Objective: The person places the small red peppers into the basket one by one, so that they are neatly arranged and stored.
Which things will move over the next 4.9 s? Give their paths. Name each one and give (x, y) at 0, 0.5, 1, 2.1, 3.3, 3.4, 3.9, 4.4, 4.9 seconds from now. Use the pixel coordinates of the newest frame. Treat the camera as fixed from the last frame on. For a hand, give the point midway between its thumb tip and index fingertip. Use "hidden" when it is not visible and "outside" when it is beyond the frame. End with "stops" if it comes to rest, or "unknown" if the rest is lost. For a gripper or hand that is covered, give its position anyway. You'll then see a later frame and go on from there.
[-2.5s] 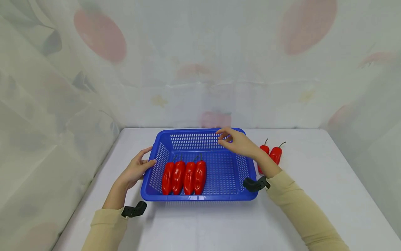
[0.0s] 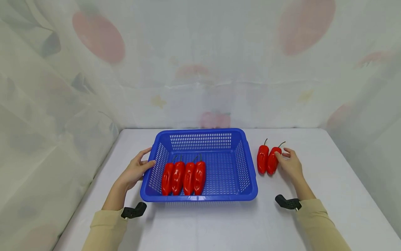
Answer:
small red pepper: (273, 160) (273, 160) (274, 161) (276, 161) (267, 144) (266, 143) (257, 139) (246, 141) (236, 145)
right hand: (279, 151) (275, 152) (272, 152) (275, 150) (267, 132) (266, 130) (256, 126) (244, 128) (232, 133)

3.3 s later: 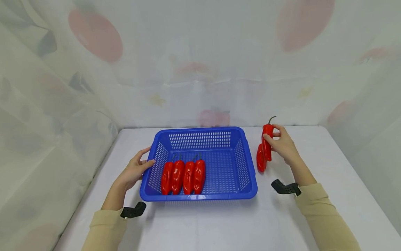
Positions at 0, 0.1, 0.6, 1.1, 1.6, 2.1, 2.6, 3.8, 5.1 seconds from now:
small red pepper: (267, 142) (266, 141) (257, 137) (246, 140) (235, 144) (227, 149) (220, 157) (212, 168) (211, 177)
right hand: (266, 130) (265, 128) (256, 124) (243, 126) (231, 131) (221, 137) (214, 145) (205, 157) (205, 167)

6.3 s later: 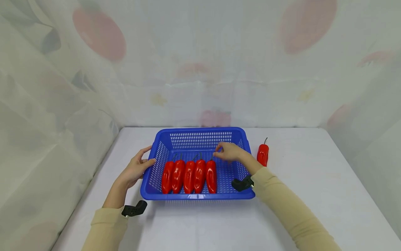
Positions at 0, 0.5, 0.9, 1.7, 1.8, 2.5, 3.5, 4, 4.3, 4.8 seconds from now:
right hand: (211, 154) (212, 147) (219, 140) (250, 130) (253, 130) (264, 138) (263, 146) stops

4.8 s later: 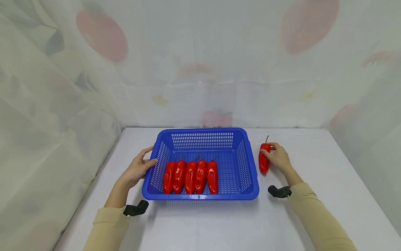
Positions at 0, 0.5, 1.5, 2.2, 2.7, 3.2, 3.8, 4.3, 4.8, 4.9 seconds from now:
small red pepper: (264, 158) (264, 153) (259, 142) (249, 141) (237, 146) (231, 154) (226, 162) (225, 168) (224, 172) (224, 174)
right hand: (263, 147) (263, 142) (258, 129) (245, 127) (233, 133) (225, 142) (218, 151) (217, 157) (217, 162) (217, 163)

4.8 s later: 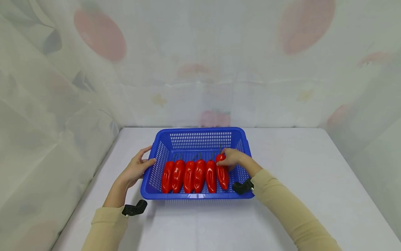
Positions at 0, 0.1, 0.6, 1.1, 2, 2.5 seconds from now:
right hand: (215, 161) (215, 163) (215, 167) (216, 168) (217, 159) (218, 152)

